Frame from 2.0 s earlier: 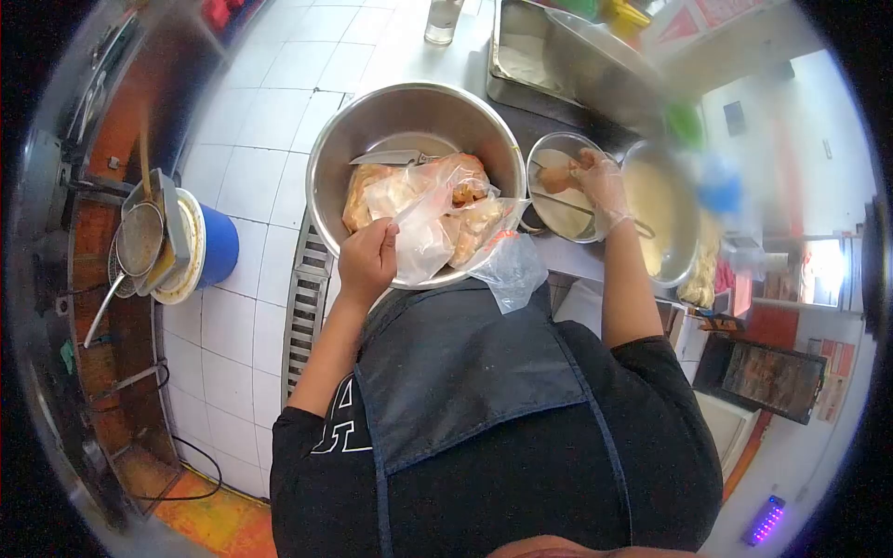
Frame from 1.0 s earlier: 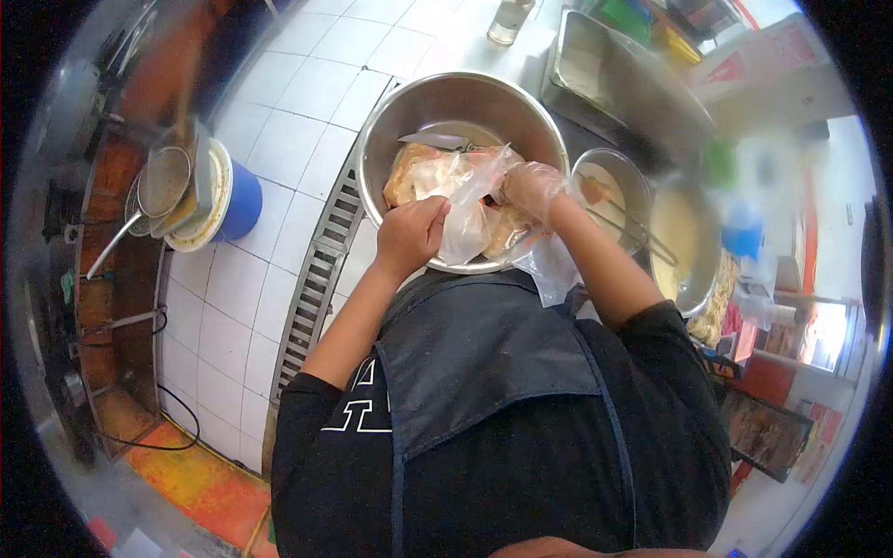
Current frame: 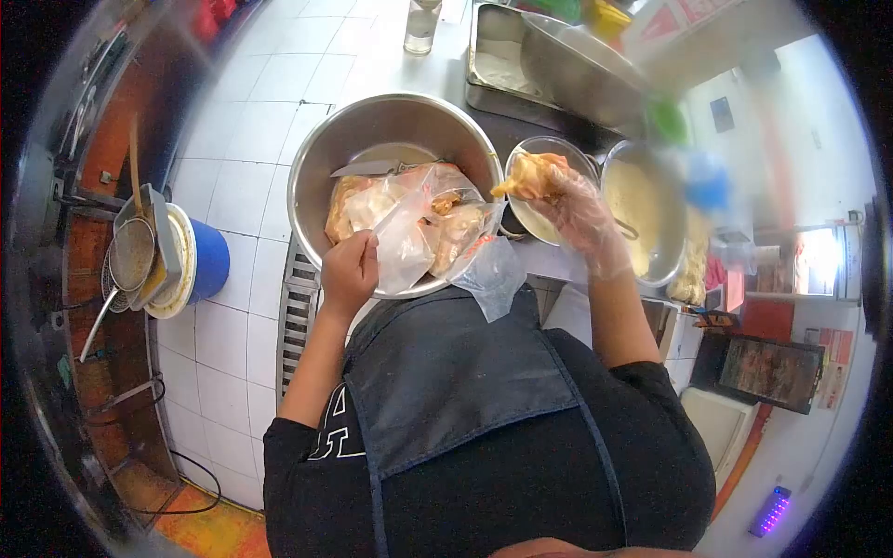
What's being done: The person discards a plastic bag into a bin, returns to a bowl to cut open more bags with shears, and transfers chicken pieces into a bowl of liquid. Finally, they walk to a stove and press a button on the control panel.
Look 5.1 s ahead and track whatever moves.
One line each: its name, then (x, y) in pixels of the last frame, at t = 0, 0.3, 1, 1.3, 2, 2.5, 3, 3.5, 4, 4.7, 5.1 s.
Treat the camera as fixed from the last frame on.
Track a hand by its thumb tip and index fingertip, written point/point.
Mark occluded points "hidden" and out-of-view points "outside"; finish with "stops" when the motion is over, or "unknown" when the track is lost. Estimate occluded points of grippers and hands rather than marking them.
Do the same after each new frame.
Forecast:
raw chicken wing: (533, 176) (581, 306) hidden hidden hidden hidden hidden hidden hidden hidden hidden
raw chicken piece: hidden hidden hidden hidden (476, 182) (550, 178) (537, 179) (526, 187) stops
right hand: (545, 177)/(535, 163) (658, 301)/(597, 231) (510, 187)/(506, 178) (421, 211)/(414, 199) (475, 198)/(468, 192) (564, 184)/(563, 168) (536, 186)/(542, 175) (526, 174)/(529, 155) (432, 223)/(417, 203) (417, 207)/(419, 191) (531, 166)/(522, 170)

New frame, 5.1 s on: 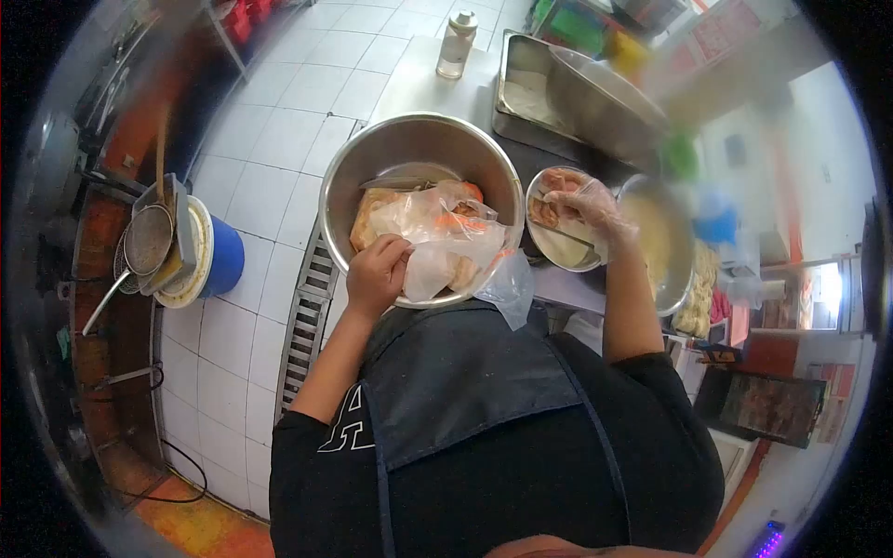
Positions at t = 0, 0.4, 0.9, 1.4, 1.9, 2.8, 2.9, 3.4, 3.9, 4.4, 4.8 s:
raw chicken piece: (561, 184) (566, 200) (566, 202) (566, 204) hidden hidden hidden hidden hidden hidden hidden
raw chicken piece: hidden hidden hidden hidden hidden hidden hidden (533, 182) (557, 199) (572, 206) hidden
right hand: (552, 192)/(543, 196) (558, 205)/(555, 190) (513, 207)/(504, 213) (432, 215)/(434, 208) (463, 227)/(450, 217) (478, 224)/(470, 212) (478, 218)/(475, 209) (534, 191)/(527, 178) (559, 208)/(555, 197) (573, 210)/(566, 190) (526, 225)/(525, 210)

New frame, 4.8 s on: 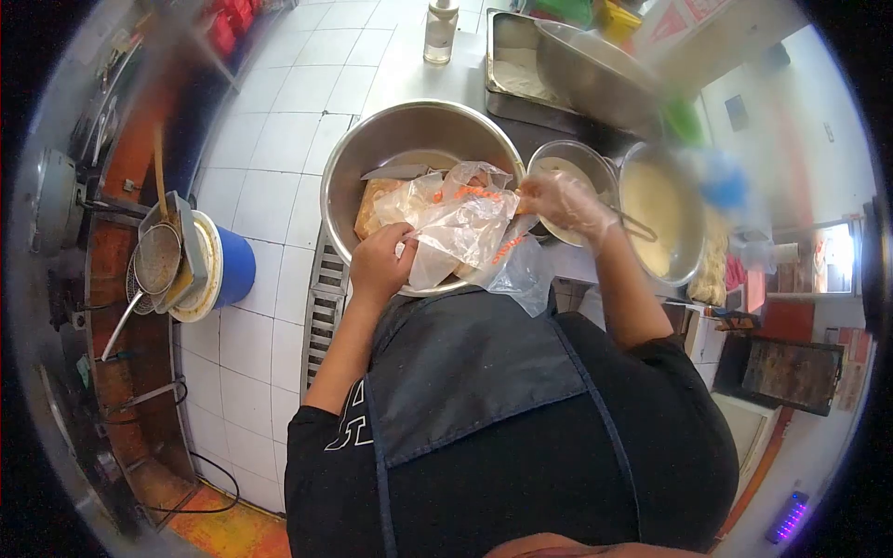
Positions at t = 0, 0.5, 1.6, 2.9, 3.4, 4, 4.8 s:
clear plastic bag with orange print: (458, 220) (459, 220) (434, 224) (445, 228) (460, 217) (457, 218) (439, 225)
raw chicken piece: (527, 199) (534, 182) hidden hidden hidden hidden hidden
raw chicken piece: hidden hidden hidden hidden (572, 133) (570, 176) hidden
right hand: (528, 203)/(526, 187) (536, 194)/(535, 187) (448, 210)/(447, 200) (469, 211)/(465, 204) (569, 140)/(564, 127) (501, 199)/(496, 189) (446, 206)/(447, 191)

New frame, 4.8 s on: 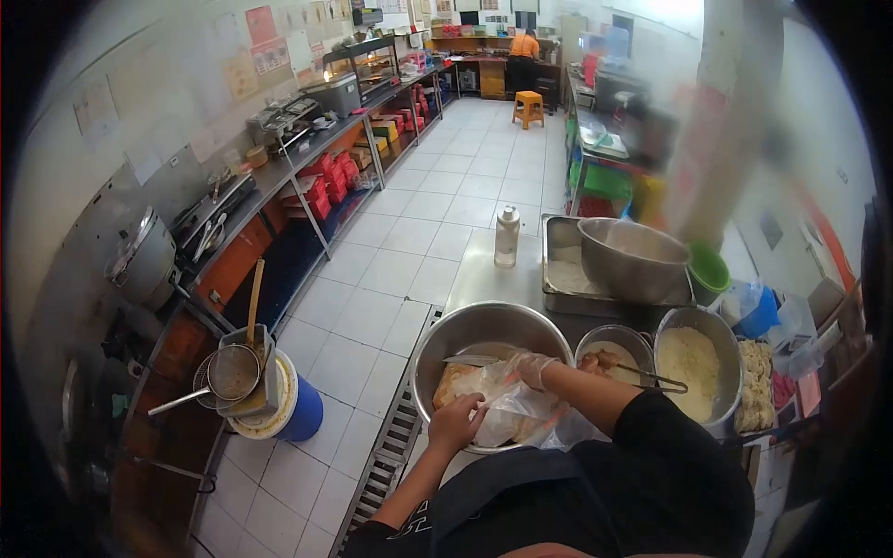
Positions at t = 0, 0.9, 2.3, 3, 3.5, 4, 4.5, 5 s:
left hand: (484, 407)/(481, 398) (481, 409)/(484, 402) (475, 408)/(479, 398) (469, 406)/(473, 396) (467, 403)/(471, 396) (480, 410)/(484, 406) (461, 401)/(459, 401) (463, 399)/(463, 404)
right hand: (510, 388)/(511, 376) (552, 395)/(536, 382) (522, 422)/(524, 419) (591, 367)/(589, 353) (553, 376)/(552, 366) (494, 389)/(496, 367) (528, 392)/(528, 382) (576, 345)/(573, 340)

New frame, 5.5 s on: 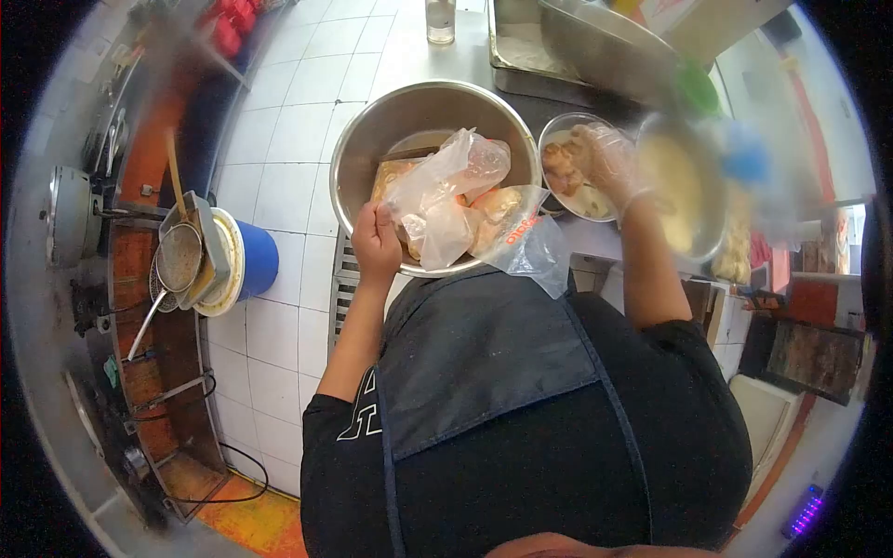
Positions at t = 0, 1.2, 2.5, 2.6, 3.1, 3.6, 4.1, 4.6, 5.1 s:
clear plastic bag with orange print: (446, 184) (434, 116) stops
clear plastic bag with orange print: (519, 237) (516, 214) (513, 213) (512, 212) (508, 217) (496, 206) (482, 211) stops
left hand: (384, 207)/(390, 211) (524, 248)/(536, 228) (534, 286)/(522, 265) (537, 286)/(525, 262) (543, 274)/(541, 269) (460, 246)/(470, 243) (450, 248)/(462, 250) (450, 243)/(450, 251) (445, 239)/(444, 251)
right hand: (577, 157)/(577, 135) (567, 196)/(565, 182) (588, 170)/(586, 157) (597, 167)/(596, 154) (609, 164)/(607, 156) (569, 209)/(562, 198) (531, 215)/(514, 212) (512, 215)/(515, 206) (496, 223)/(491, 181)

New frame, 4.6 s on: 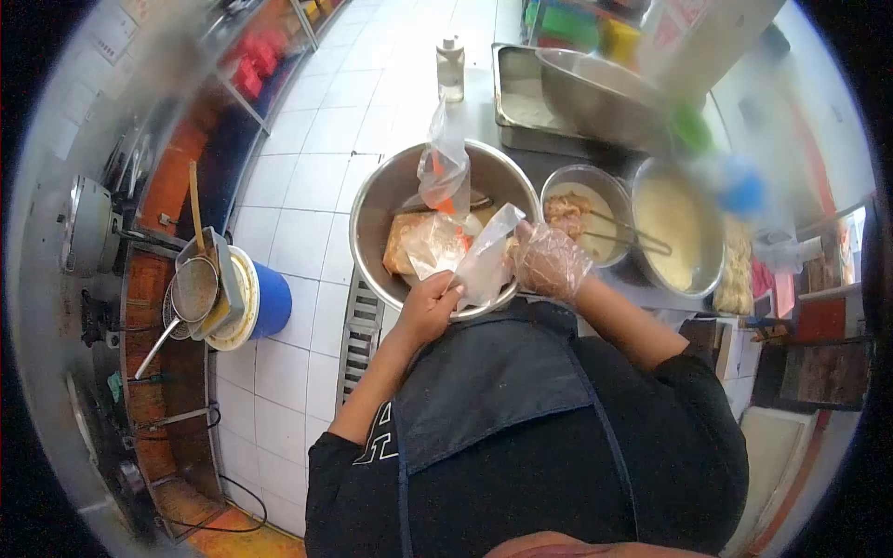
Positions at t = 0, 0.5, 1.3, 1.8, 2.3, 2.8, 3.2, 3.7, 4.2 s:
left hand: (459, 289)/(459, 296) (455, 286)/(453, 297) (448, 281)/(447, 293) (443, 277)/(444, 290) (446, 279)/(445, 290) (448, 283)/(446, 290) (447, 281)/(444, 290) (447, 284)/(444, 291) (442, 277)/(440, 288)
right hand: (515, 263)/(519, 255) (501, 271)/(497, 233) (521, 254)/(525, 244) (568, 216)/(567, 203) (516, 259)/(513, 251) (487, 281)/(481, 271) (504, 267)/(508, 252) (482, 288)/(469, 271) (528, 249)/(522, 235)

